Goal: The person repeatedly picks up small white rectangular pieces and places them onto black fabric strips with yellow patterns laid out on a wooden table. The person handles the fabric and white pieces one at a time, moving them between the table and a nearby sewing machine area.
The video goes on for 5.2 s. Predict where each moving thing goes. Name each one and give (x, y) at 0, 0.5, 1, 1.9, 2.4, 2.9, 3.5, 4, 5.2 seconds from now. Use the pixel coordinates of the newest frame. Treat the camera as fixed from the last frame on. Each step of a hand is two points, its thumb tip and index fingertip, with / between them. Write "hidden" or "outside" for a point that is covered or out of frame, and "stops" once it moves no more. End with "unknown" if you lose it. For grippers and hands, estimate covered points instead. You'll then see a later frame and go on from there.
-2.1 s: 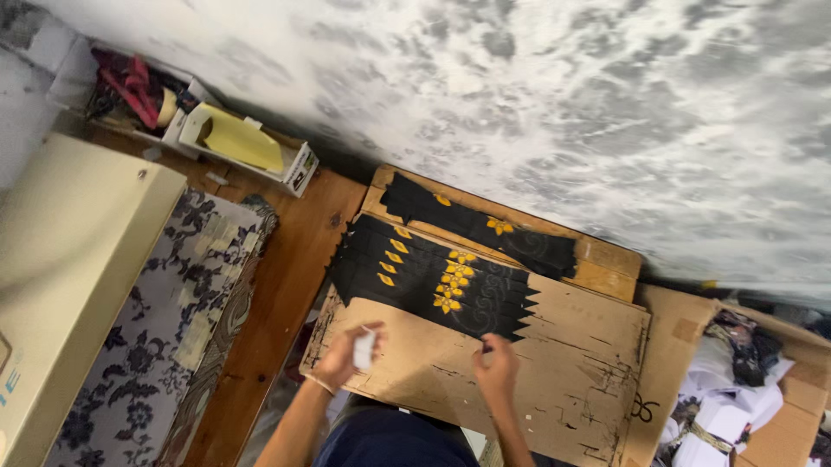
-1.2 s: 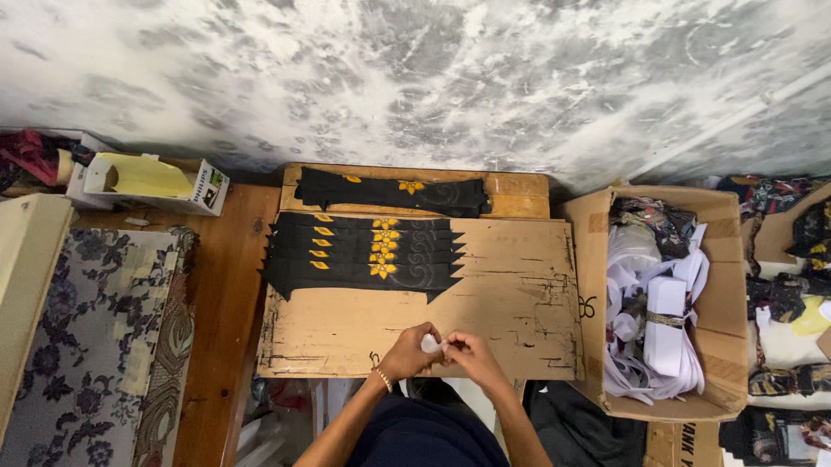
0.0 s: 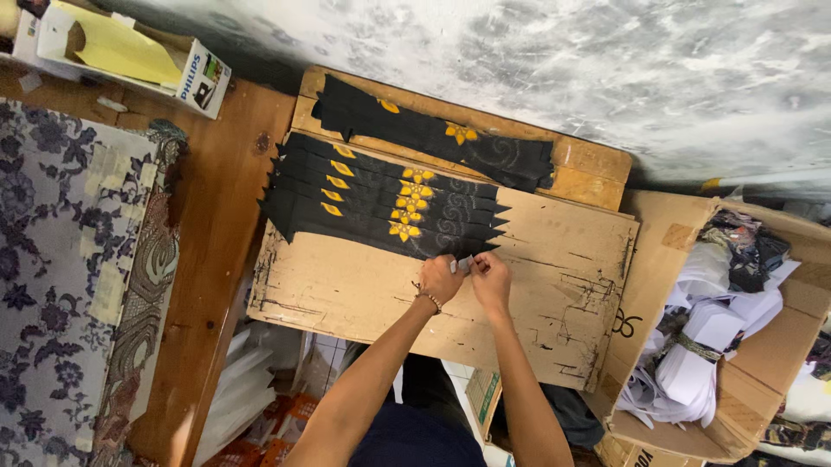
long white tape strip: (453, 266) (447, 265) (395, 328) (276, 293) (257, 263) (238, 234) (231, 233) (266, 256) (277, 202)
small white piece: (465, 265) (465, 263) (447, 269) stops
small white piece: hidden hidden hidden (315, 261) (251, 226) (242, 218) (249, 222) stops
black fabric strip with yellow flowers: (435, 135) (435, 135) (435, 135) (435, 135) (435, 135) (435, 135) (435, 135) (435, 135) (426, 150)
left hand: (461, 269)/(454, 270) (461, 267)/(454, 268) (406, 311)/(417, 298) (278, 286)/(289, 277) (231, 241)/(236, 235) (244, 230)/(232, 223) (237, 223)/(232, 226) (271, 249)/(282, 264) (288, 195)/(286, 218)
right hand: (469, 261)/(472, 264) (473, 261)/(483, 256) (462, 305)/(463, 297) (308, 255)/(312, 257) (246, 218)/(240, 218) (241, 217)/(227, 204) (272, 222)/(266, 201) (326, 125)/(333, 114) (329, 124)/(332, 123)

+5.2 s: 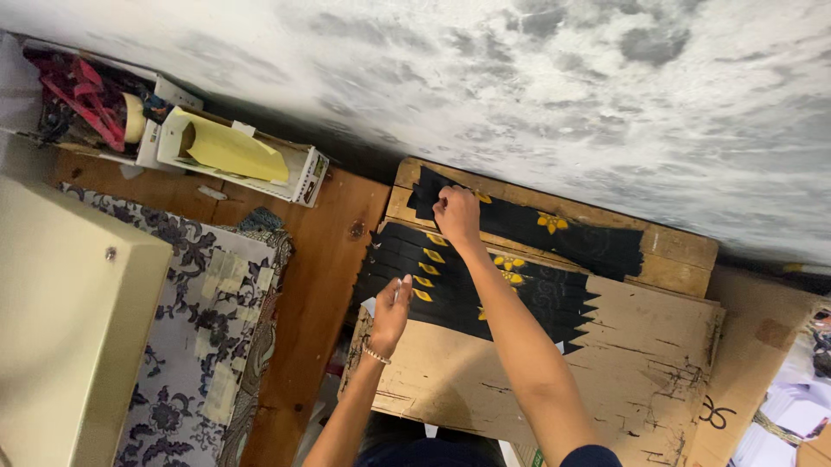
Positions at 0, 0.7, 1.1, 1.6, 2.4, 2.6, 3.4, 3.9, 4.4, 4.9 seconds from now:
long white tape strip: (397, 285) (513, 243) (730, 356) (574, 368) (341, 318) (333, 295) (341, 282) (322, 297) (489, 430) outside
black fabric strip with yellow flowers: (530, 227) (539, 248) (677, 308) (659, 371) (452, 339) (448, 322) (457, 312) stops
left hand: (409, 279)/(405, 301) (536, 241)/(523, 245) (754, 367)/(755, 358) (605, 377)/(588, 353) (359, 314)/(346, 309) (352, 292)/(343, 292) (357, 283)/(350, 285) (344, 291)/(344, 291) (509, 407)/(522, 393) outside/(575, 455)
right hand: (439, 202)/(443, 202) (513, 270)/(524, 257) (633, 299)/(611, 278) (757, 394)/(750, 381) (548, 365)/(553, 365) (544, 352)/(548, 348) (549, 343)/(554, 338) (563, 346)/(574, 338) (544, 386)/(543, 378) outside

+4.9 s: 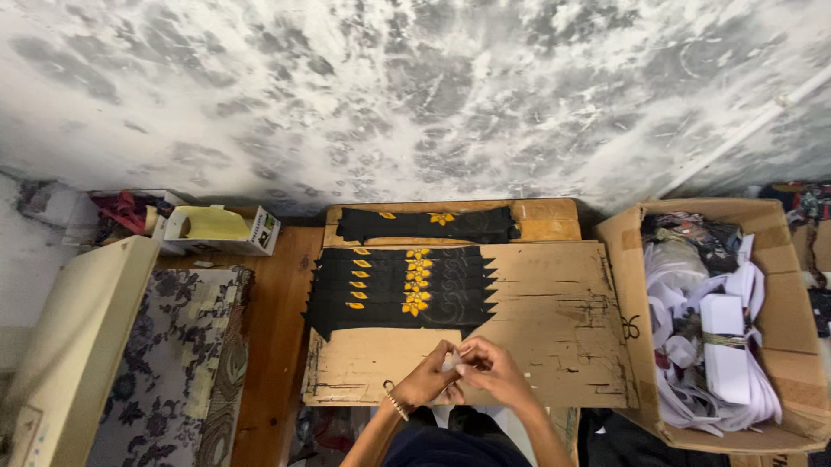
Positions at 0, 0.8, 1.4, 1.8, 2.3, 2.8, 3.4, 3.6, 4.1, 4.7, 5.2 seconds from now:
long white tape strip: (452, 362) (460, 343) (457, 326) (457, 324) (458, 324) (416, 351) (373, 372) (366, 369) (308, 333) (308, 319) (308, 319)
small white piece: hidden (471, 334) (468, 310) stops
left hand: (464, 365)/(462, 357) (466, 343)/(467, 346) (468, 320)/(464, 325) (467, 321)/(465, 324) (470, 324)/(465, 327) (413, 331)/(420, 319) (378, 370)/(373, 363) (367, 364)/(366, 364) (311, 328)/(312, 330) (314, 317)/(306, 316) (312, 316)/(304, 316)
right hand: (456, 367)/(457, 356) (478, 334)/(477, 325) (475, 309)/(478, 299) (476, 311)/(478, 302) (477, 312)/(480, 303) (484, 307)/(485, 308) (384, 365)/(386, 374) (375, 354)/(379, 361) (321, 308)/(316, 309) (308, 308)/(301, 303) (306, 308)/(299, 299)

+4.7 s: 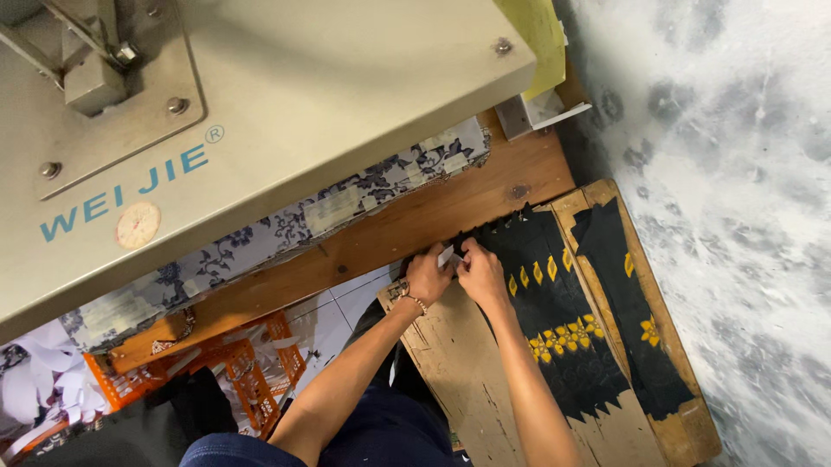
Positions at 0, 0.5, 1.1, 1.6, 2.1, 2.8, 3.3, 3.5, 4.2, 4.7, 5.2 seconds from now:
long white tape strip: (444, 256) (445, 257) (421, 295) outside (426, 422) hidden hidden hidden hidden hidden hidden
black fabric strip with yellow flowers: (630, 310) (630, 310) (630, 310) (630, 310) (630, 310) (614, 323) (641, 347) (652, 352) (629, 428) (463, 378) (492, 334)
left hand: (451, 264)/(445, 249) (452, 264)/(445, 248) (432, 302)/(425, 296) (490, 461)/outside (440, 417)/(435, 420) (475, 302)/(471, 308) (661, 318)/(632, 295) (681, 339)/(657, 331) (643, 404)/(611, 403) (441, 314)/(428, 299) (462, 261)/(451, 253)
right hand: (462, 262)/(464, 249) (462, 262)/(469, 247) (542, 408)/(553, 407) outside/(561, 465) (576, 303)/(584, 306) (589, 246)/(595, 243) (633, 312)/(643, 313) (645, 343)/(639, 332) outside outside/(527, 458) (544, 435)/(545, 429)

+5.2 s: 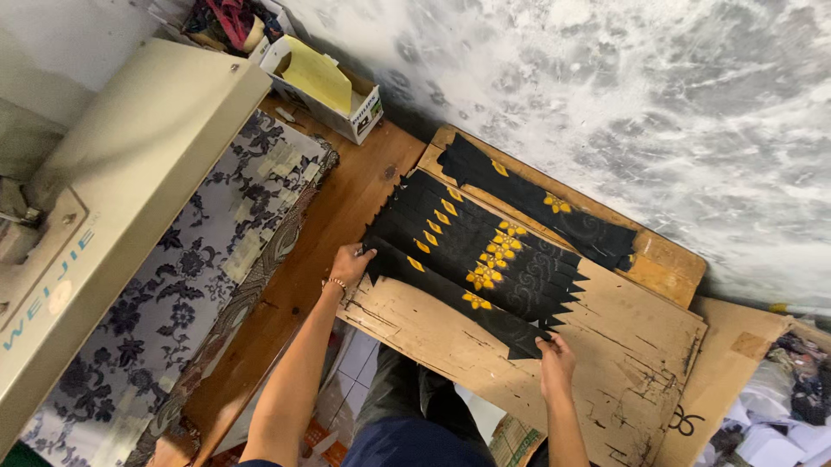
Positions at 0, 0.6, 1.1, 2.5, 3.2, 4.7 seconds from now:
long white tape strip: hidden hidden hidden (526, 348) (501, 358) (355, 276)
left hand: (374, 252)/(368, 253) (356, 244)/(351, 247) (427, 309)/(441, 304) (534, 352)/(527, 350) (518, 340)/(526, 343) (365, 270)/(358, 268)
right hand: (537, 339)/(537, 335) (560, 348)/(570, 345) (514, 335)/(518, 331) (543, 349)/(547, 354) (559, 345)/(567, 347) (374, 257)/(374, 255)

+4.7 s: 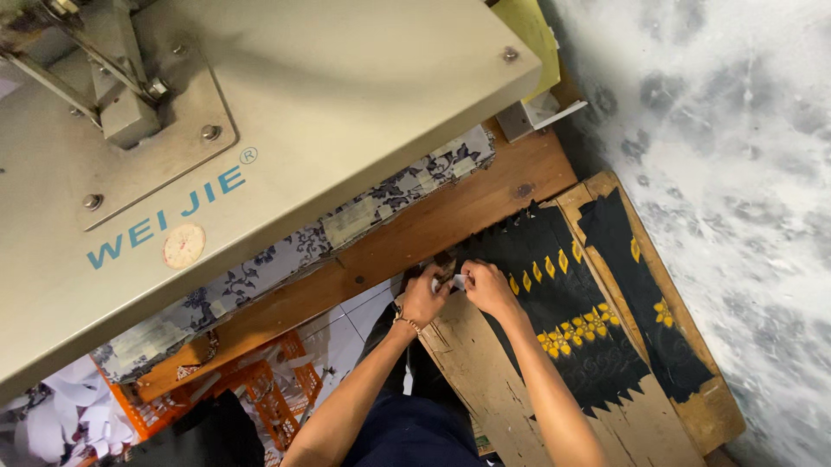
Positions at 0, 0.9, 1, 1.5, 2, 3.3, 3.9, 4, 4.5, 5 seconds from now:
long white tape strip: (435, 283) (425, 274) (421, 276) (383, 334) (452, 306) hidden hidden hidden outside (658, 414)
black fabric strip with yellow flowers: (643, 298) (643, 298) (643, 298) (642, 313) (628, 313) (600, 270) (683, 395) (694, 410) outside (606, 418)
left hand: (450, 284)/(442, 275) (436, 268)/(433, 277) (430, 272)/(430, 285) (399, 301)/(396, 316) (487, 275)/(475, 286) (594, 235)/(586, 232) (729, 452)/(755, 428) outside/(769, 454) outside (694, 434)/(652, 425)
right hand: (467, 277)/(466, 275) (515, 270)/(526, 267) (566, 271)/(574, 271) (598, 237)/(616, 235) (614, 254)/(613, 246) (637, 311)/(648, 308) (719, 421)/(720, 415) (725, 434)/(725, 428) outside outside

